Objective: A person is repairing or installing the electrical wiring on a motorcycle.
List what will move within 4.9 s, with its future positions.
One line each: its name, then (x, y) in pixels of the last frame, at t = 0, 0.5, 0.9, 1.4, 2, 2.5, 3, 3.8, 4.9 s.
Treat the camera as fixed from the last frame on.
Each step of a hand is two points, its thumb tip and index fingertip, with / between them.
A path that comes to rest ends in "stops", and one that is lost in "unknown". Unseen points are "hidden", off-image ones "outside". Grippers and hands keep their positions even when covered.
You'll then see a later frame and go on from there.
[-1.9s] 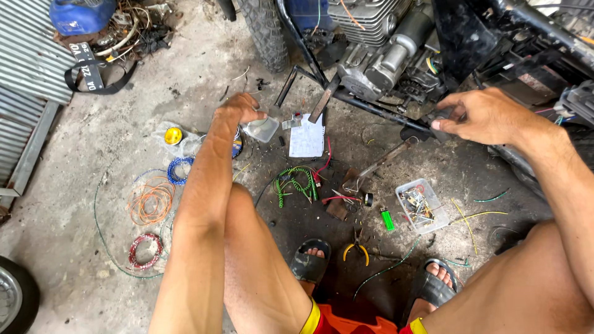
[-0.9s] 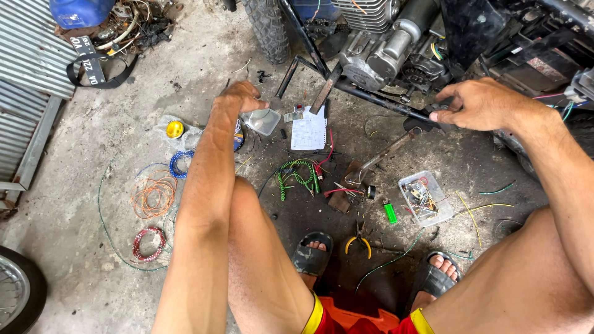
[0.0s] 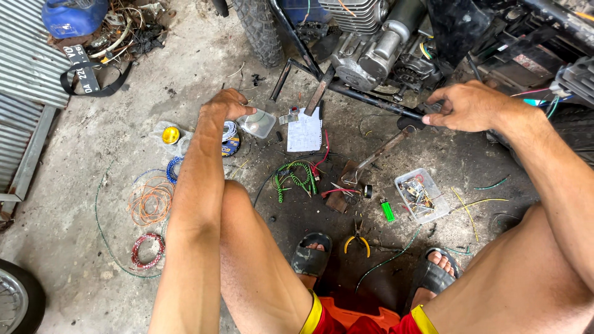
small black electrical component: (433, 108) (434, 113) (434, 112) (435, 114) (430, 110) (368, 94) (274, 79) outside outside
left hand: (257, 111)/(244, 102) (262, 108)/(250, 100) (262, 109)/(249, 100) (263, 110)/(250, 101) (259, 111)/(247, 104) (216, 133)/(204, 125) (196, 143)/(184, 138) (101, 230)/(75, 223) unknown
right hand: (425, 122)/(429, 102) (427, 126)/(428, 107) (427, 126)/(427, 108) (425, 128)/(426, 109) (418, 118)/(418, 106) (360, 104)/(364, 103) (271, 92)/(269, 74) outside outside

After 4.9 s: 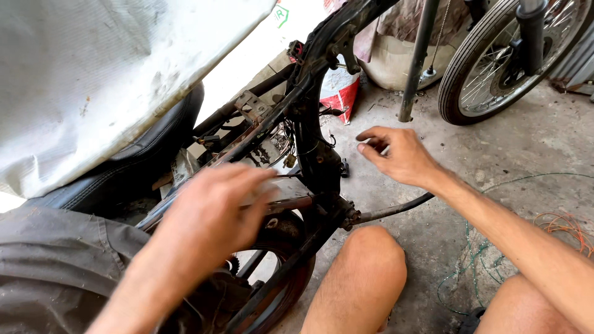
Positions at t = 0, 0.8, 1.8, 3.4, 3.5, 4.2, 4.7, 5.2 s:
small black electrical component: (376, 144) (323, 157) (312, 45) (304, 51) (302, 54) (348, 53) (581, 234) outside
left hand: (276, 190)/(285, 174) (275, 75)/(273, 67) (285, 54)/(290, 61) (283, 68)/(289, 64) (251, 76)/(264, 71) (240, 120)/(244, 102) (506, 131)/(503, 119) outside
right hand: (362, 146)/(357, 137) (310, 152)/(305, 152) (305, 43)/(304, 43) (290, 67)/(284, 39) (292, 71)/(292, 52) (339, 71)/(340, 46) (558, 222)/(570, 217) outside

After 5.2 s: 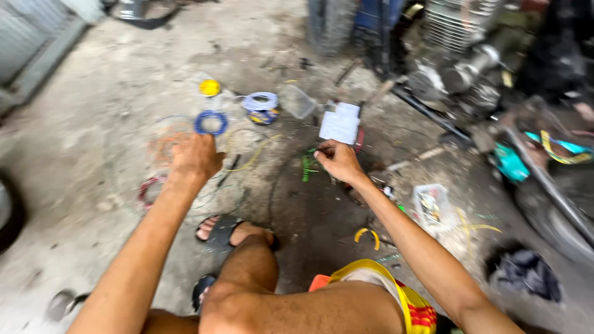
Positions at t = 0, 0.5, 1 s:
small black electrical component: (326, 151) (393, 205) hidden
left hand: (224, 154)/(209, 149) (286, 175)/(279, 169) (282, 191)/(275, 183)
right hand: (318, 157)/(320, 152) (383, 207)/(382, 204) (372, 208)/(374, 198)

